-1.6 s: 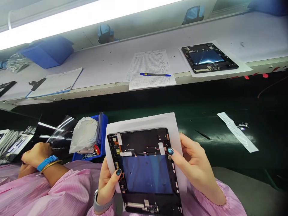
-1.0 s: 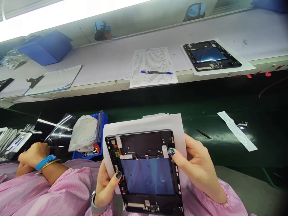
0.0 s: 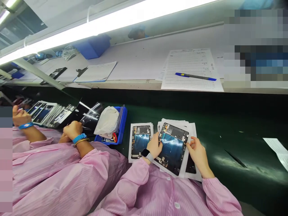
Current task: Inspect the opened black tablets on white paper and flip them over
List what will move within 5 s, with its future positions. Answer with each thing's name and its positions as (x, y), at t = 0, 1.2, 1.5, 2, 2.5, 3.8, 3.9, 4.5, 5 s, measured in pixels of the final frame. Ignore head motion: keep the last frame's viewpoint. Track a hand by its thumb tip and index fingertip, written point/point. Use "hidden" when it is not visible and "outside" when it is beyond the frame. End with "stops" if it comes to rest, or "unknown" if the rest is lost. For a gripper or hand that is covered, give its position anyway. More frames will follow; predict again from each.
left hand: (160, 143)/(159, 132) (179, 137)/(181, 138) (179, 137)/(182, 138) (178, 138)/(181, 140) (178, 145)/(181, 145) (177, 135)/(178, 136) (176, 135)/(178, 136) (181, 138)/(179, 134) (175, 136)/(178, 137)
right hand: (186, 141)/(188, 139) (194, 150)/(194, 150) (192, 150)/(192, 149) (193, 150)/(192, 150) (192, 142)/(192, 142) (184, 141)/(184, 139) (185, 140)/(185, 138) (183, 136)/(184, 135) (183, 135)/(184, 135)

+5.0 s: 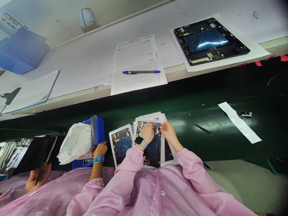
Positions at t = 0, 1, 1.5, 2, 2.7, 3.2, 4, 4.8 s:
black tweezers: (202, 128) (200, 130) (167, 122) (163, 123) (165, 124) (165, 124) (163, 123) (163, 125)
left hand: (151, 129)/(154, 129) (160, 137)/(162, 137) (159, 142)/(163, 139) (157, 141)/(162, 138) (155, 131)/(157, 129) (156, 131)/(156, 133) stops
right hand: (159, 126)/(160, 125) (198, 128)/(200, 127) (162, 124)/(162, 123) (158, 126)/(158, 127) (159, 128)/(159, 128) (160, 128)/(160, 128) (158, 126)/(158, 126) (157, 128)/(158, 129)

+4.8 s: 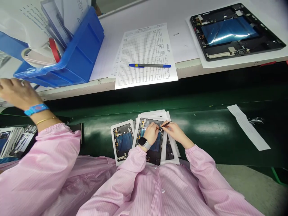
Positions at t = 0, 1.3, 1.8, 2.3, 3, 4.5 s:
black tweezers: (166, 124) (168, 122) (168, 122) (169, 123) (165, 137) (165, 138)
right hand: (160, 127)/(161, 127) (161, 125)/(161, 124) (162, 124)/(162, 124) (163, 125)/(162, 124) (167, 138)/(158, 134) (166, 138)/(159, 136)

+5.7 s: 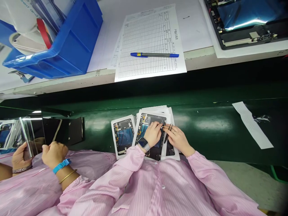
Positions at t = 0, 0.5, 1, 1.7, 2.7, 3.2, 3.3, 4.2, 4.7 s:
black tweezers: (168, 133) (178, 121) (174, 122) (170, 124) (165, 125) (169, 121) (169, 121) (170, 121) (170, 119)
right hand: (169, 133)/(161, 129) (172, 120)/(168, 120) (165, 121)/(164, 122) (163, 124)/(162, 123) (160, 125)/(160, 125) (161, 123)/(162, 124) (161, 123)/(162, 125) (162, 122)/(161, 123) (162, 121)/(162, 122)

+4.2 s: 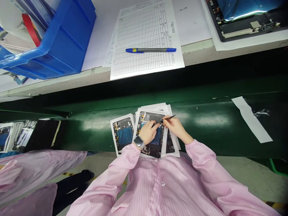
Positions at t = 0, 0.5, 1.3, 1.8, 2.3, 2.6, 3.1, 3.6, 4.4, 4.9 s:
black tweezers: (169, 118) (169, 116) (169, 117) (177, 115) (168, 118) (164, 121) (174, 122) (171, 125) (170, 119) (176, 117)
left hand: (155, 129)/(160, 124) (155, 128)/(160, 124) (157, 124)/(159, 125) (158, 125)/(161, 122) (160, 125)/(161, 125) (159, 125)/(161, 124) (158, 125)/(161, 126) (158, 125)/(160, 125) (158, 126)/(162, 123) (158, 128)/(161, 123)
right hand: (161, 120)/(161, 121) (161, 118)/(161, 120) (161, 118)/(161, 120) (168, 115)/(167, 117) (163, 120)/(164, 120) (161, 121)/(162, 121) (167, 122)/(165, 123) (166, 126)/(164, 125) (163, 119)/(163, 118) (169, 116)/(168, 116)

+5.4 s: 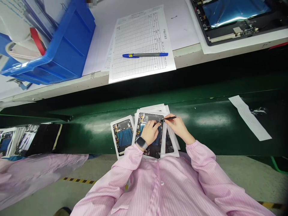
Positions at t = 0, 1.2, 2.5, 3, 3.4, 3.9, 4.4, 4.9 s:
left hand: (156, 128)/(161, 124) (155, 129)/(160, 123) (155, 128)/(160, 123) (155, 127)/(160, 123) (155, 126)/(158, 123) (155, 126)/(158, 125) (157, 123)/(159, 124) (157, 121)/(158, 122)

